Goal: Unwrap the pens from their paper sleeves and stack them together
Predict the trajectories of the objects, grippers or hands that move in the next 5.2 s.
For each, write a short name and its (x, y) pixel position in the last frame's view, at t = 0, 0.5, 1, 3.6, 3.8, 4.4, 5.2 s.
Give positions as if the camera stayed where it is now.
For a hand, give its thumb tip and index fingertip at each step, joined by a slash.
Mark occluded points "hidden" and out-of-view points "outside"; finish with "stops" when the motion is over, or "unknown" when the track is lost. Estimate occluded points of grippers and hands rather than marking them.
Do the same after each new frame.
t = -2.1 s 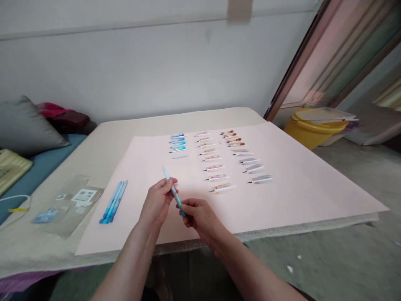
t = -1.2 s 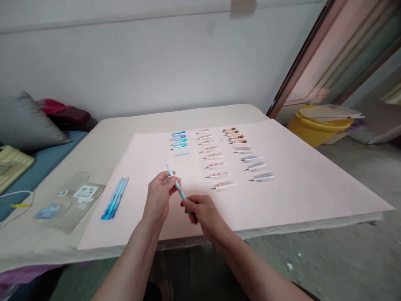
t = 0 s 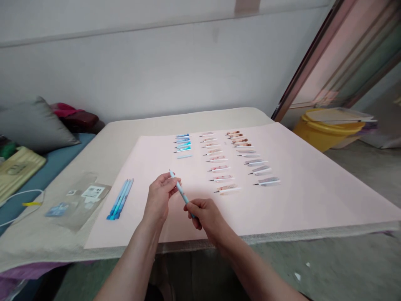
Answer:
light blue pen: (182, 192) (181, 194) (181, 193) (132, 196) stops
left hand: (178, 178)/(176, 174) (178, 180)/(177, 176) (179, 180)/(179, 176) (186, 190)/(183, 196) (183, 186)/(178, 192) (181, 187)/(177, 192) (175, 174)/(176, 174)

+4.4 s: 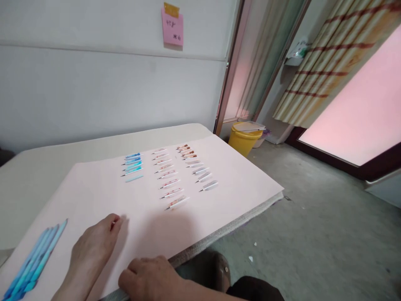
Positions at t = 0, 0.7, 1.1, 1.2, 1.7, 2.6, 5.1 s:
left hand: (122, 218)/(120, 226) (107, 207)/(112, 206) (112, 213)/(117, 204) (128, 217)/(128, 208) (135, 224)/(133, 211) (129, 213)/(124, 202) (138, 177)/(138, 176)
right hand: outside/(126, 288) (113, 271)/(109, 255) (113, 266)/(112, 252) (120, 256)/(109, 246) (122, 251)/(114, 255) (132, 236)/(125, 244) unknown

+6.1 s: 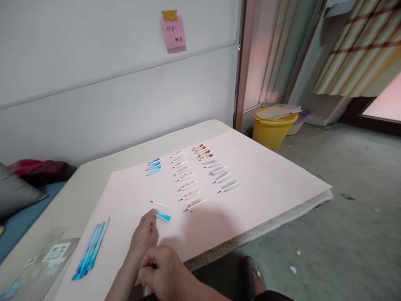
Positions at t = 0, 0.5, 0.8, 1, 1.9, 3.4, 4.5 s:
left hand: (153, 222)/(154, 211) (142, 222)/(144, 216) (155, 229)/(156, 225) (150, 228)/(151, 225) (136, 221)/(136, 228) (146, 209)/(149, 205) (158, 213)/(162, 208)
right hand: (146, 277)/(141, 278) (150, 261)/(143, 252) (123, 287)/(112, 277) (131, 278)/(124, 264) (165, 244)/(163, 238) (166, 219)/(165, 223) (165, 220)/(164, 216)

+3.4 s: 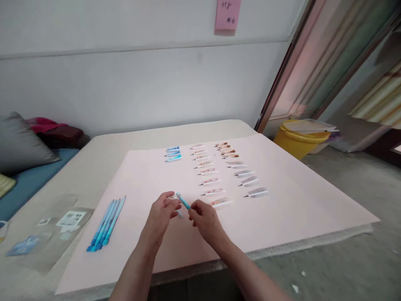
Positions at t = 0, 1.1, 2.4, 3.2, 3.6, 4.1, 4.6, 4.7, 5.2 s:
pale blue pen front barrel: (179, 215) hidden (169, 209) (156, 198) (156, 197) (159, 197) (161, 195) (163, 194) (173, 197)
white pen refill: (177, 197) (177, 197) (177, 198) (173, 193) (173, 206) (172, 210) (175, 209) (177, 209) (185, 209)
left hand: (177, 197)/(176, 192) (191, 204)/(193, 200) (172, 205)/(171, 209) (157, 197)/(156, 196) (157, 196)/(157, 195) (159, 195)/(160, 193) (162, 194)/(163, 193) (163, 193)/(165, 193) (175, 198)/(179, 200)
right hand: (192, 211)/(191, 215) (194, 213)/(192, 208) (189, 204)/(188, 204) (183, 202)/(183, 204) (186, 215)/(185, 220) (186, 220)/(185, 223) (188, 218)/(187, 223) (189, 216)/(188, 221) (190, 211)/(188, 217)

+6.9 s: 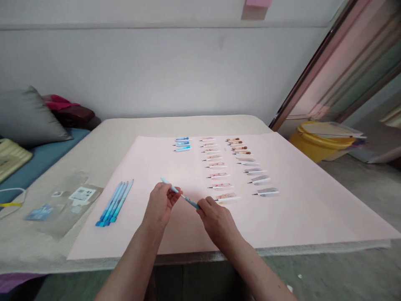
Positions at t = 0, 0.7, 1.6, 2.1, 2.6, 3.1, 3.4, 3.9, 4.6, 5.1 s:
pale blue pen front barrel: (170, 186) (178, 187) (179, 185) (179, 186) (178, 188) (179, 189) (177, 188) stops
turquoise pen rear barrel: (194, 204) (194, 205) (196, 204) (194, 209) (190, 207) (190, 207) (189, 206) (190, 208) (193, 214) (186, 213)
left hand: (173, 184)/(172, 186) (181, 186)/(181, 189) (183, 186)/(186, 189) (182, 186)/(185, 186) (181, 186)/(181, 186) (181, 186)/(179, 180) (181, 186)/(179, 181) (183, 186)/(178, 180) (182, 186)/(178, 177) (183, 188)/(182, 184)
right hand: (201, 210)/(200, 209) (200, 209)/(199, 214) (196, 206)/(193, 206) (192, 207)/(191, 215) (191, 209)/(191, 219) (191, 209)/(192, 219) (191, 208)/(192, 219) (190, 208)/(189, 216) (192, 207)/(188, 213) (190, 203)/(181, 214)

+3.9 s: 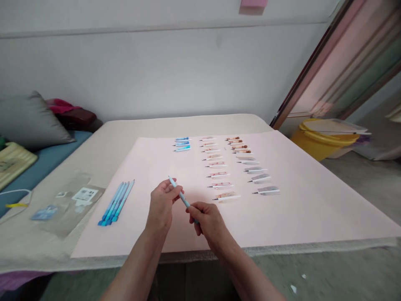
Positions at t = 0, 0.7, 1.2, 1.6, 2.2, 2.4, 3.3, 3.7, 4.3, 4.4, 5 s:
pale blue pen front barrel: (175, 186) (178, 186) (176, 185) (149, 182) (166, 185) (171, 186) (160, 183) (134, 186) hidden hidden hidden
turquoise pen rear barrel: (189, 207) (192, 213) (185, 212) (153, 205) (175, 206) (179, 207) (153, 212) hidden hidden hidden hidden
left hand: (181, 186)/(177, 179) (180, 185)/(178, 177) (182, 187)/(181, 183) (155, 183)/(153, 179) (166, 186)/(167, 181) (172, 186)/(174, 182) (160, 189)/(160, 188) (132, 192)/(132, 190) (147, 185)/(146, 193) (152, 185)/(151, 192) (181, 171)/(179, 175)
right hand: (189, 207)/(188, 214) (191, 206)/(187, 212) (188, 202)/(181, 213) (186, 210)/(183, 216) (181, 218)/(180, 209) (181, 221)/(178, 205) (185, 225)/(182, 211) (184, 225)/(180, 216) (223, 191)/(219, 185) (248, 178)/(247, 176) (192, 217)/(189, 214)

